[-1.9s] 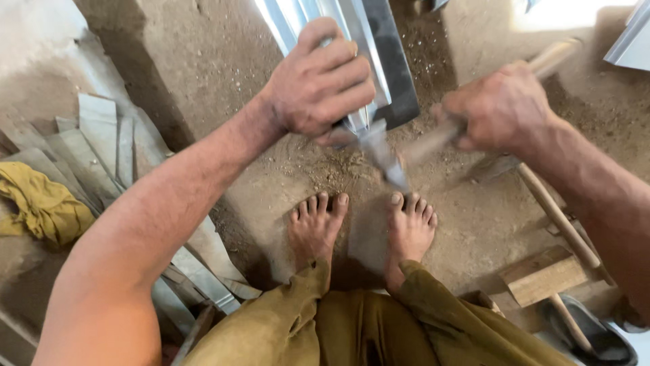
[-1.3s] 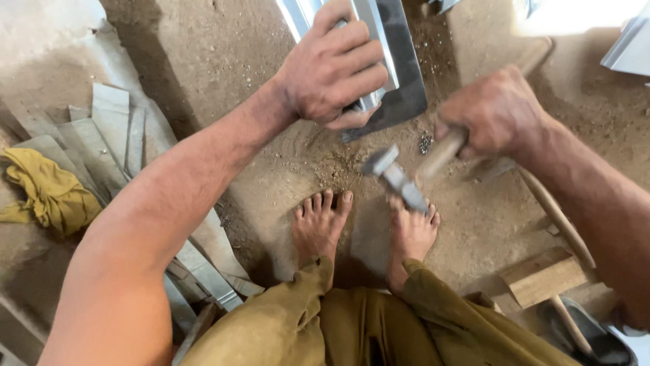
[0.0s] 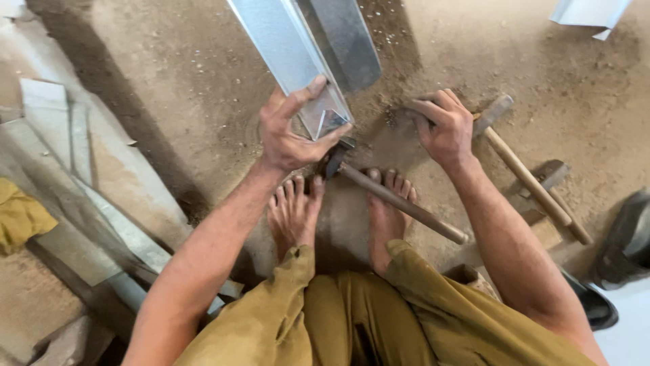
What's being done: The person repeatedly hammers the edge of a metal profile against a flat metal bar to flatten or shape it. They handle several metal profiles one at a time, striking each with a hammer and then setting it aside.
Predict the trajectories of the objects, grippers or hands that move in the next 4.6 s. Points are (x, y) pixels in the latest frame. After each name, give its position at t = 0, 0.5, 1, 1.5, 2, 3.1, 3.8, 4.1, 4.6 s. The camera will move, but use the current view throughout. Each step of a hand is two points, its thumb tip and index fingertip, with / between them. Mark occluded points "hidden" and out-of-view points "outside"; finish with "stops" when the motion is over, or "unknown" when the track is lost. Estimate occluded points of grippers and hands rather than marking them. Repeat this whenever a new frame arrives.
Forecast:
galvanized sheet metal profile: (287, 56) (254, 61) (258, 56) (282, 44) (282, 33) (289, 35) (291, 38) stops
large cross-peen hammer with light wooden handle: (515, 165) (515, 165) (511, 159) (435, 169) (399, 140) (435, 195) (455, 189) (432, 191) (417, 158)
left hand: (343, 129)/(322, 82) (314, 142)/(290, 92) (321, 130)/(299, 85) (334, 119)/(316, 74) (336, 116)/(320, 70) (339, 114)/(323, 71) (339, 114)/(324, 71) (341, 107)/(325, 63) (337, 104)/(325, 62)
right hand: (418, 117)/(413, 104) (340, 113)/(334, 106) (492, 162)/(519, 158) (433, 191)/(445, 182) (417, 173)/(432, 169) (412, 178)/(426, 166) (434, 197)/(445, 183) (418, 183)/(428, 174) (418, 169)/(429, 158)

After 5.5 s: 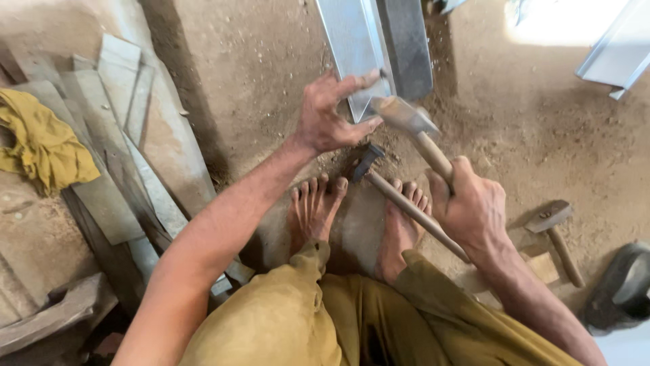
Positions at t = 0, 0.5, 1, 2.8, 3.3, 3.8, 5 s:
galvanized sheet metal profile: (354, 51) (354, 47) (359, 46) hidden (399, 23) (410, 67) (387, 26)
large cross-peen hammer with light wooden handle: (432, 155) (458, 174) (471, 166) (508, 208) (508, 208) (508, 208) (499, 208)
right hand: (438, 176)/(456, 182) (449, 192)/(470, 182) (432, 184)/(435, 184) (415, 114)/(417, 108) (403, 61)/(433, 21) (416, 89)/(406, 82) (492, 243)/(505, 234)

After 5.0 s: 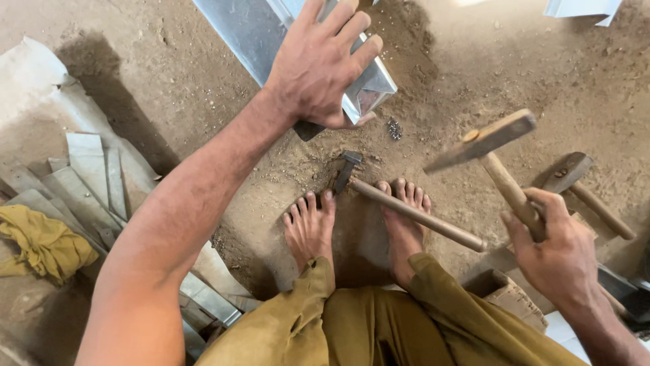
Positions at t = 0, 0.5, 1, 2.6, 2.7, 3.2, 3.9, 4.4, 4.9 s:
galvanized sheet metal profile: (320, 36) (313, 22) (308, 18) (288, 50) (282, 39) (279, 35) (275, 30) stops
small hammer with dark square-faced head: (406, 209) (406, 209) (406, 209) (410, 163) (407, 138) (382, 132) (416, 195) stops
large cross-peen hammer with light wooden handle: (503, 181) (483, 182) (445, 140) (535, 165) stops
small triangular metal corner piece: hidden hidden hidden hidden hidden hidden hidden (501, 64) (481, 87)
left hand: (373, 108)/(367, 36) (364, 112)/(363, 36) (363, 110)/(366, 41) (299, 34)/(283, 7) (311, 21)/(292, 1) unknown
right hand: (507, 219)/(521, 205) (463, 189)/(465, 179) (463, 185)/(477, 185) (402, 182)/(414, 137) (400, 159)/(415, 104) (335, 140)/(340, 106) (408, 97)/(408, 85) (521, 52)/(536, 31) (476, 108)/(486, 64)

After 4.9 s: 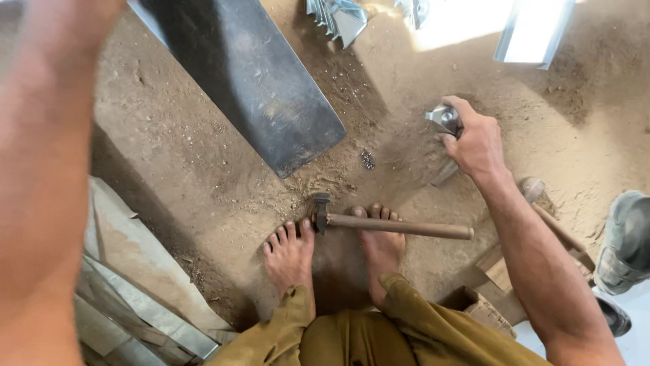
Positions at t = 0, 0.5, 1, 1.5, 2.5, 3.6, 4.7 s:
galvanized sheet metal profile: (252, 70) (256, 68) (257, 69) (247, 68) (235, 70) (248, 124) (253, 124)
small hammer with dark square-faced head: (389, 226) (389, 226) (389, 226) (389, 226) (408, 230) (333, 239) (333, 239)
small triangular metal corner piece: (444, 119) (379, 163) (372, 158) (368, 172) hidden hidden (309, 181)
left hand: (292, 247)/(296, 223) (280, 151)/(305, 107) (294, 148)/(320, 98) (312, 143)/(312, 128) (315, 169)/(289, 132) (319, 194)/(312, 177) (323, 179)/(291, 143)
right hand: (441, 137)/(448, 99) (373, 177)/(383, 152) (364, 156)/(375, 117) (352, 181)/(358, 147) (398, 235)/(412, 225) (356, 224)/(352, 189) (382, 158)/(380, 153)

